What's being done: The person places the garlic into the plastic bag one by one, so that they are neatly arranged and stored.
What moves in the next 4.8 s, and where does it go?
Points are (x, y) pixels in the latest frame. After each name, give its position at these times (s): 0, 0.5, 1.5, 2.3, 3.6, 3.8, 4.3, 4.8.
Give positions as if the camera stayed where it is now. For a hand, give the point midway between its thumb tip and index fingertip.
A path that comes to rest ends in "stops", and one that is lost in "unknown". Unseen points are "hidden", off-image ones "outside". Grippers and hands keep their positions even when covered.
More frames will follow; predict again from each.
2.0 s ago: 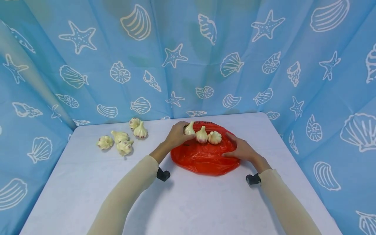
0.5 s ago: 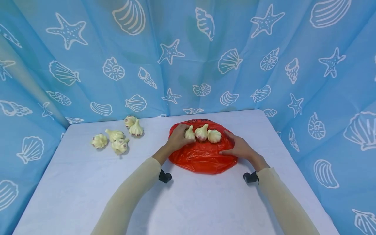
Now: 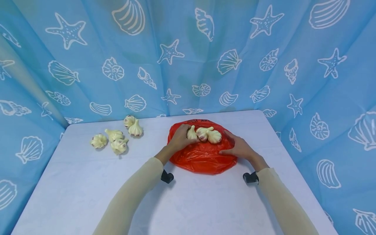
left hand: (198, 133) (197, 134) (177, 135) (181, 135) (176, 138) (176, 139) (176, 140) (176, 132)

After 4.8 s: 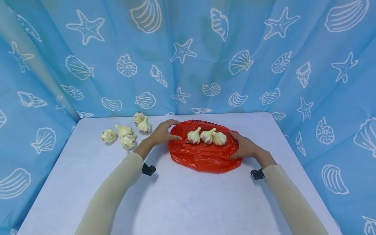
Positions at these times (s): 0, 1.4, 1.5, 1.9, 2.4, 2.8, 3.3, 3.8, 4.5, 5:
white garlic bulb: (144, 127) (146, 125) (146, 125) (148, 125) (148, 125) (148, 125) (147, 124) (153, 122) (175, 121) (183, 131)
left hand: (184, 131) (150, 122) (150, 123) (153, 124) (154, 124) (154, 124) (154, 123) (160, 121) (181, 119) (190, 130)

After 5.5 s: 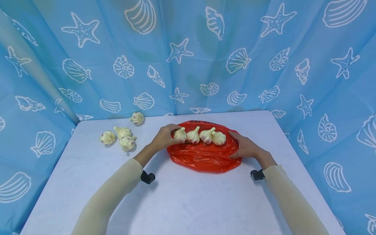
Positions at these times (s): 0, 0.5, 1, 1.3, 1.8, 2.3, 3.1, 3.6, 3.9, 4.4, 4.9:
left hand: (186, 134) (187, 134) (190, 134) (190, 134) (189, 134) (189, 135) (179, 126) (161, 127) (150, 131) (135, 139) (128, 144)

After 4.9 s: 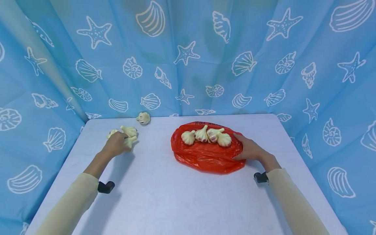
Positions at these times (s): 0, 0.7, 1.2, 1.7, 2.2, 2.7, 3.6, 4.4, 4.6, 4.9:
white garlic bulb: (129, 142) (125, 146) (125, 146) (125, 146) (131, 146) (133, 146) stops
left hand: (135, 142) (132, 144) (132, 144) (133, 144) (138, 143) (140, 142) stops
right hand: (233, 146) (233, 146) (233, 146) (233, 146) (234, 145) (233, 144) (237, 135) stops

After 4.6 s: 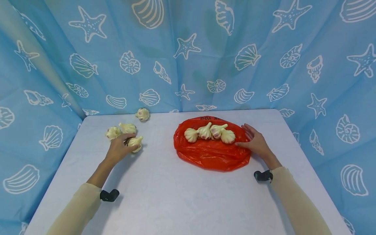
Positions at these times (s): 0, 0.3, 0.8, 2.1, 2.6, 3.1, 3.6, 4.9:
white garlic bulb: (135, 144) (135, 144) (135, 143) (164, 136) (188, 134) (207, 137) (215, 141) (224, 146)
red plastic bag: (211, 146) (212, 147) hidden (211, 147) (212, 147) (212, 149) (212, 152) (214, 155)
left hand: (143, 139) (142, 139) (142, 139) (171, 132) (193, 129) (212, 133) (221, 137) (229, 142)

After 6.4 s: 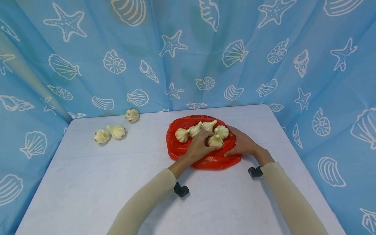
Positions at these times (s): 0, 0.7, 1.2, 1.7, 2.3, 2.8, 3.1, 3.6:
red plastic bag: (205, 153) (205, 153) (205, 153) (205, 148) stops
left hand: (219, 140) (222, 140) (220, 140) (216, 140) (198, 141) (169, 137) (151, 139) (130, 138)

